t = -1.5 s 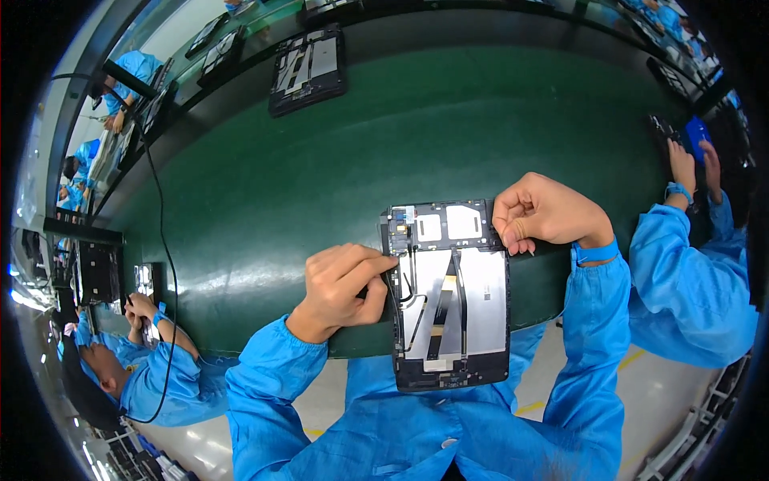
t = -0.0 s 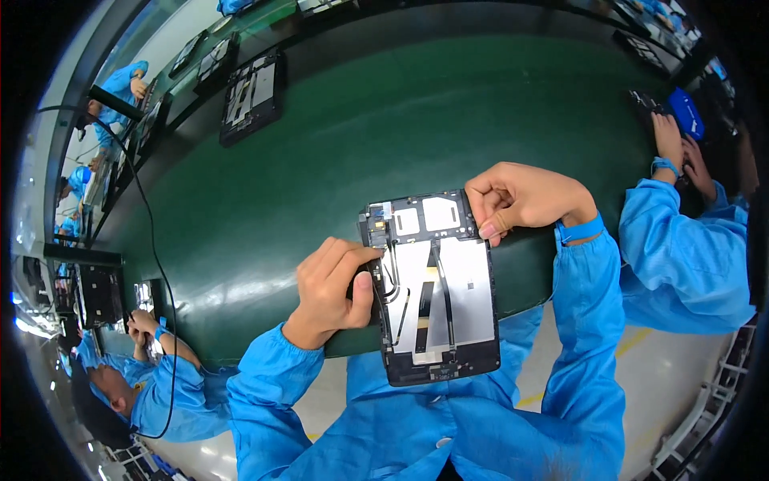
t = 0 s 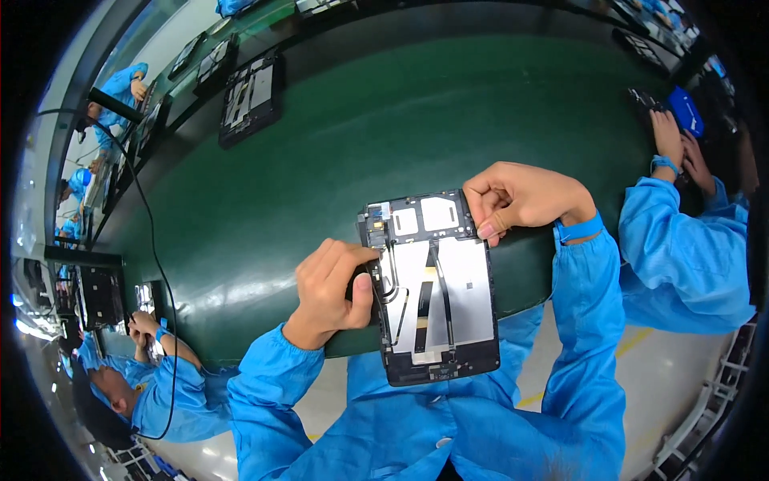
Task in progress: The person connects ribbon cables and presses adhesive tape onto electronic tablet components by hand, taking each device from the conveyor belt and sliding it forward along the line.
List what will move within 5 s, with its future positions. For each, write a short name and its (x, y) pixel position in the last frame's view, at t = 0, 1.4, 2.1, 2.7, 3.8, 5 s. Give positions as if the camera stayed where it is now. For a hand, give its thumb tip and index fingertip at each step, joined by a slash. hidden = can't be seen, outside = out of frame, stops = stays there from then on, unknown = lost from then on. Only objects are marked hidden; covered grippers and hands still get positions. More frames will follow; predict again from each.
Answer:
left hand: (370, 271)/(371, 256) (448, 264)/(458, 245) (446, 266)/(462, 243) (443, 265)/(458, 242) (367, 236)/(356, 232) (369, 233)/(363, 211)
right hand: (479, 240)/(486, 228) (468, 237)/(477, 227) (437, 203)/(438, 195) (463, 230)/(424, 192) (477, 230)/(434, 199) (473, 211)/(443, 186)

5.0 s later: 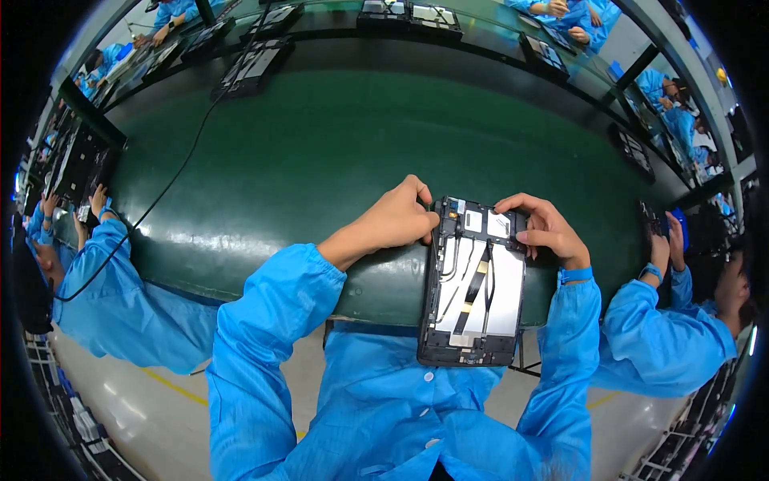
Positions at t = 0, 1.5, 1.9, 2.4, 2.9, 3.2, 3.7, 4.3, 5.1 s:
left hand: (428, 222)/(425, 203) (421, 340)/(426, 329) (415, 330)/(422, 317) (411, 327)/(417, 313) (409, 305)/(423, 289) (410, 303)/(422, 288) (411, 325)/(417, 306) (414, 336)/(417, 295) (416, 326)/(418, 284)
right hand: (519, 237)/(499, 211) (452, 278)/(450, 287) (450, 274)/(444, 281) (441, 277)/(438, 276) (431, 269)/(434, 273) (432, 266)/(433, 268) (435, 263)/(437, 266) (433, 262)/(429, 264) (434, 258)/(428, 259)

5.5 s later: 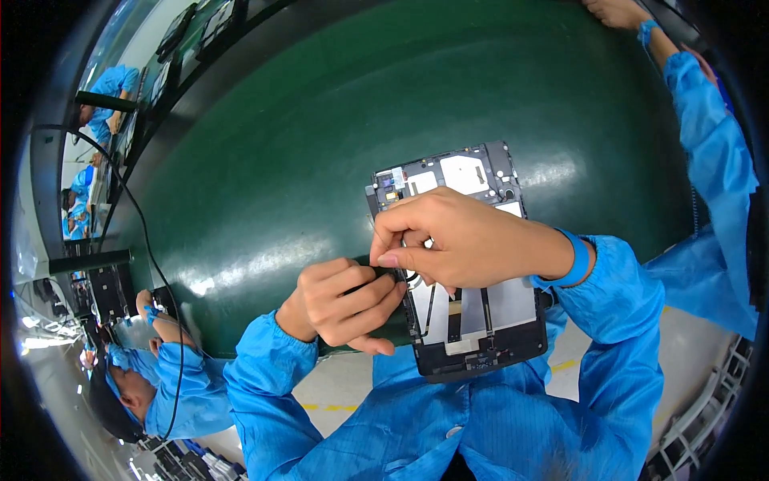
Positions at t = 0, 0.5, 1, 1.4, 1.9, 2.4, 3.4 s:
left hand: (402, 345)/(396, 289) (401, 346)/(395, 293) (400, 342)/(396, 282) (402, 328)/(397, 281) (404, 289)/(397, 265) (401, 255)/(400, 235) (387, 262)/(391, 223)
right hand: (390, 261)/(388, 258) (377, 256)/(388, 267) (388, 228)/(380, 227) (388, 228)/(377, 225) (391, 222)/(378, 220) (398, 201)/(383, 196) (413, 169)/(391, 157)

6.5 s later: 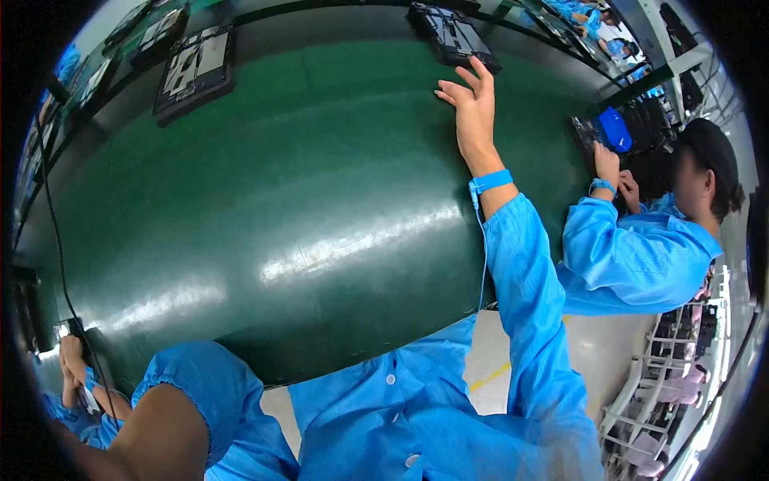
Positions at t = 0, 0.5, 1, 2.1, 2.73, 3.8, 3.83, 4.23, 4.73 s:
open tablet assembly with ribbon cables: (454, 35) (454, 35) (454, 35) (454, 35) (431, 24) (427, 67) (420, 73) (420, 117) (444, 135)
right hand: (448, 82)/(473, 59) (452, 85)/(474, 62) (446, 92)/(467, 64) (492, 75)/(477, 62) (492, 64)/(463, 55) (408, 120)/(375, 108) (399, 132)/(369, 123) (437, 187)/(425, 200) (447, 112)/(442, 90)

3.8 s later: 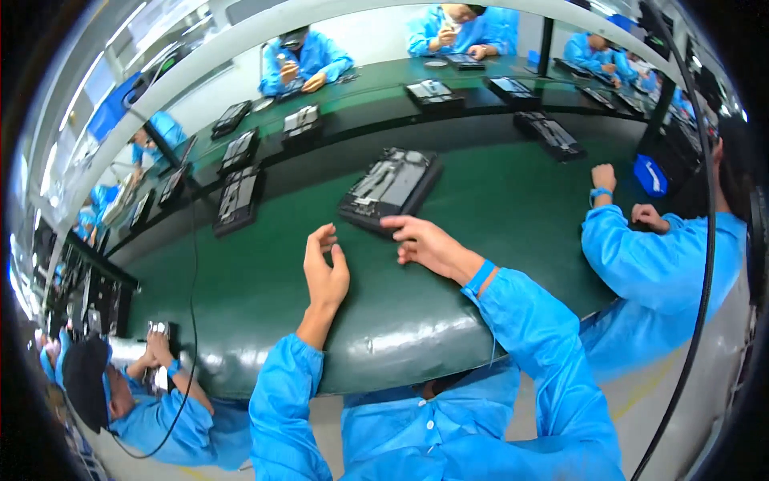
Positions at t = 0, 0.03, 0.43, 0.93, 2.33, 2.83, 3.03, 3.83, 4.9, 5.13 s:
open tablet assembly with ribbon cables: (389, 189) (385, 194) (387, 229) (403, 240) (407, 248) (407, 250) (406, 251) (403, 252) (404, 260) (405, 260)
left hand: (333, 249)/(330, 229) (332, 248)/(328, 228) (337, 255)/(331, 235) (370, 292)/(368, 264) (381, 295)/(388, 261) (380, 302)/(393, 262) (379, 303)/(398, 259) (376, 299)/(388, 252) (376, 312)/(397, 262) (375, 314)/(400, 262)
right hand: (400, 229)/(383, 221) (395, 239)/(379, 233) (420, 281)/(410, 292) (444, 215)/(439, 196) (430, 223)/(429, 199) (429, 224)/(425, 197) (429, 225)/(425, 199) (428, 224)/(427, 201) (430, 223)/(429, 203) (432, 224)/(432, 207)

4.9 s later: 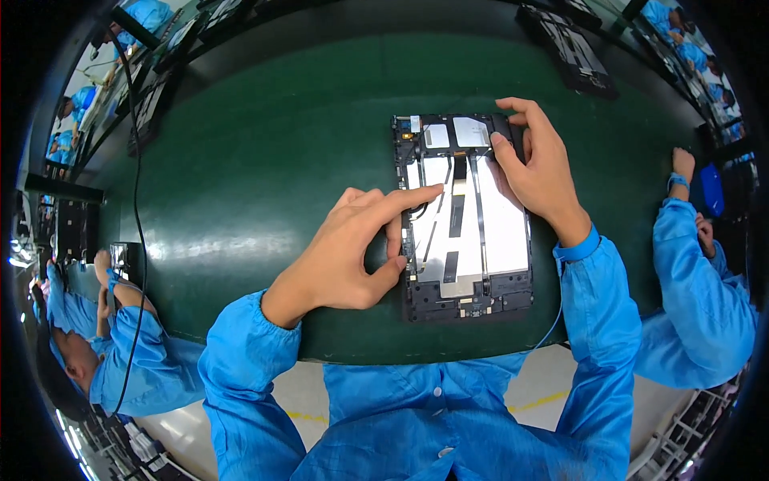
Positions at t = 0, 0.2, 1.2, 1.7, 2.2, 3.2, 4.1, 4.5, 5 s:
open tablet assembly with ribbon cables: (463, 214) (465, 217) (451, 252) (456, 252) (452, 251) (448, 241) stops
left hand: (386, 265)/(437, 193) (385, 269)/(442, 195) (392, 274)/(423, 157) (394, 287)/(445, 176) (393, 274)/(443, 166) (394, 261)/(444, 160) (388, 255)/(436, 158) (388, 252)/(429, 155) (390, 249)/(421, 149)
right hand: (498, 140)/(503, 108) (500, 141)/(505, 116) (472, 215)/(477, 194) (438, 274)/(439, 263) (426, 272)/(428, 254) (436, 251)/(417, 239) (439, 232)/(420, 221) (440, 233)/(418, 219) (443, 219)/(419, 200)

